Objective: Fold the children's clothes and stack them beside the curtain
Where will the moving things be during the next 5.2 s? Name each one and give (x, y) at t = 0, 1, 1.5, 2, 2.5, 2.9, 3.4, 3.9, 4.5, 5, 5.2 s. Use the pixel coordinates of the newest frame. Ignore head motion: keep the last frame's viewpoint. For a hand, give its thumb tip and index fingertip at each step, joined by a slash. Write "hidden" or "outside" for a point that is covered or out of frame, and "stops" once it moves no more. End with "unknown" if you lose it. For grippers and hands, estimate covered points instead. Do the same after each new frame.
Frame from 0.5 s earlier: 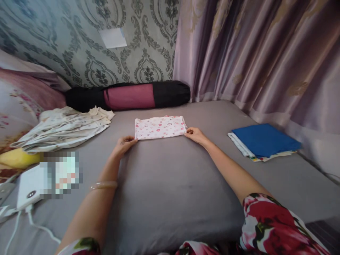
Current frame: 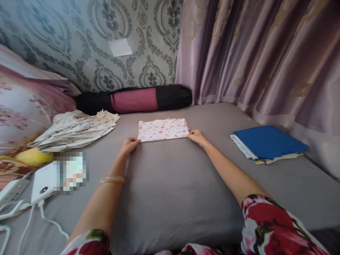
left hand: (141, 140)/(139, 143) (159, 129)/(158, 124) (160, 129)/(158, 124) (156, 126)/(149, 124) (150, 128)/(146, 125) (147, 131)/(144, 128) (145, 134)/(143, 130) (145, 135)/(144, 132) (146, 136)/(145, 132) (143, 135)/(144, 132) (141, 135)/(143, 132)
right hand: (187, 135)/(188, 137) (162, 129)/(161, 123) (162, 129)/(161, 123) (174, 125)/(176, 120) (177, 125)/(177, 121) (175, 124)/(176, 120) (173, 125)/(174, 120) (166, 125)/(168, 120) (154, 127)/(156, 122) (152, 127)/(155, 122) (148, 127)/(151, 122)

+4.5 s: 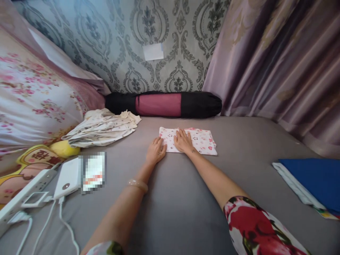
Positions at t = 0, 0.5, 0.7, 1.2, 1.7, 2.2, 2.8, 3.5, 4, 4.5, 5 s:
left hand: (166, 145)/(165, 140) (163, 143)/(164, 140) (160, 143)/(162, 140) (158, 141)/(161, 139) (152, 140)/(154, 137) (153, 140)/(156, 137) (164, 144)/(164, 137) (169, 146)/(170, 139) unknown
right hand: (175, 136)/(177, 130) (173, 135)/(175, 130) (169, 135)/(171, 130) (167, 135)/(169, 131) (157, 135)/(159, 130) (158, 139)/(160, 133) (168, 136)/(169, 131) (177, 136)/(180, 131) (181, 138)/(182, 132) (190, 139)/(191, 132) (198, 139)/(200, 133)

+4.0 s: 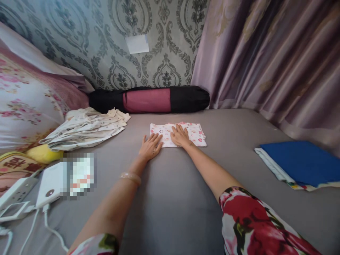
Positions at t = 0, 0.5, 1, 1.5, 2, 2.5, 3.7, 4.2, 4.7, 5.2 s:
pink patterned children's shirt: (177, 135) (177, 135) (177, 135) (177, 135) (177, 135) (177, 136) (180, 150) stops
right hand: (172, 133)/(173, 127) (181, 133)/(182, 127) (189, 132)/(191, 127) (188, 132)/(189, 125) (192, 126)/(189, 126) (195, 129)/(195, 127) (213, 156)/(202, 157) (192, 151)/(184, 146) (181, 150)/(179, 142) (180, 146)/(177, 138)

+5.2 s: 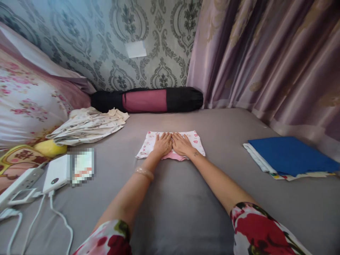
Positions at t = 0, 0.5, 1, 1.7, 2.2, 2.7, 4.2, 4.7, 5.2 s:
left hand: (171, 140)/(172, 134) (170, 140)/(171, 135) (168, 140)/(166, 134) (159, 139)/(157, 135) (152, 141)/(151, 136) (149, 143)/(151, 138) (139, 140)/(143, 135) (138, 141)/(142, 134) (137, 138)/(141, 133)
right hand: (173, 141)/(172, 134) (174, 140)/(173, 134) (177, 140)/(176, 134) (185, 136)/(187, 132) (190, 137)/(192, 133) (179, 141)/(180, 135) (159, 139)/(162, 134) (152, 140)/(155, 134) (142, 141)/(146, 134)

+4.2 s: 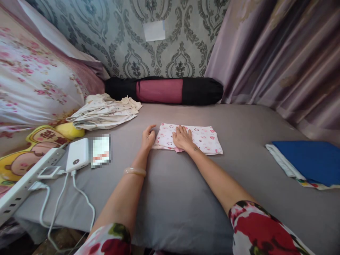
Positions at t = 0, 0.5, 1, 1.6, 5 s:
pink patterned children's shirt: (187, 139) (187, 139) (187, 139) (187, 139) (213, 137)
left hand: (153, 132)/(156, 126) (152, 132)/(156, 126) (152, 129)/(155, 124) (162, 132)/(163, 125) (197, 126)/(187, 127)
right hand: (174, 132)/(176, 128) (166, 133)/(168, 127) (157, 132)/(160, 125) (171, 129)/(172, 124) unknown

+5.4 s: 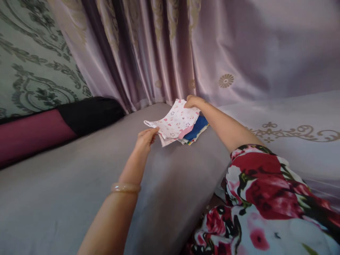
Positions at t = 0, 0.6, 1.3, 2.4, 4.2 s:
pink patterned children's shirt: (175, 123) (188, 120) (185, 127) (178, 126) (178, 126)
left hand: (161, 127)/(157, 131) (180, 127)/(177, 130) (179, 135)/(176, 137) (178, 140)/(175, 138) (73, 187)/(63, 187)
right hand: (185, 110)/(188, 105) (197, 100)/(197, 97) (196, 109)/(196, 108) (188, 117)/(194, 114) (134, 149)/(136, 143)

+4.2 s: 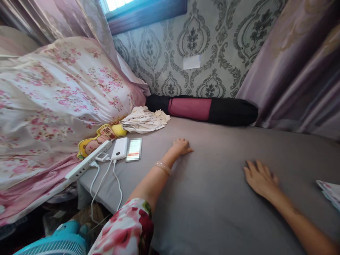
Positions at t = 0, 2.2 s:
right hand: (247, 166)/(248, 162) (211, 161)/(213, 153)

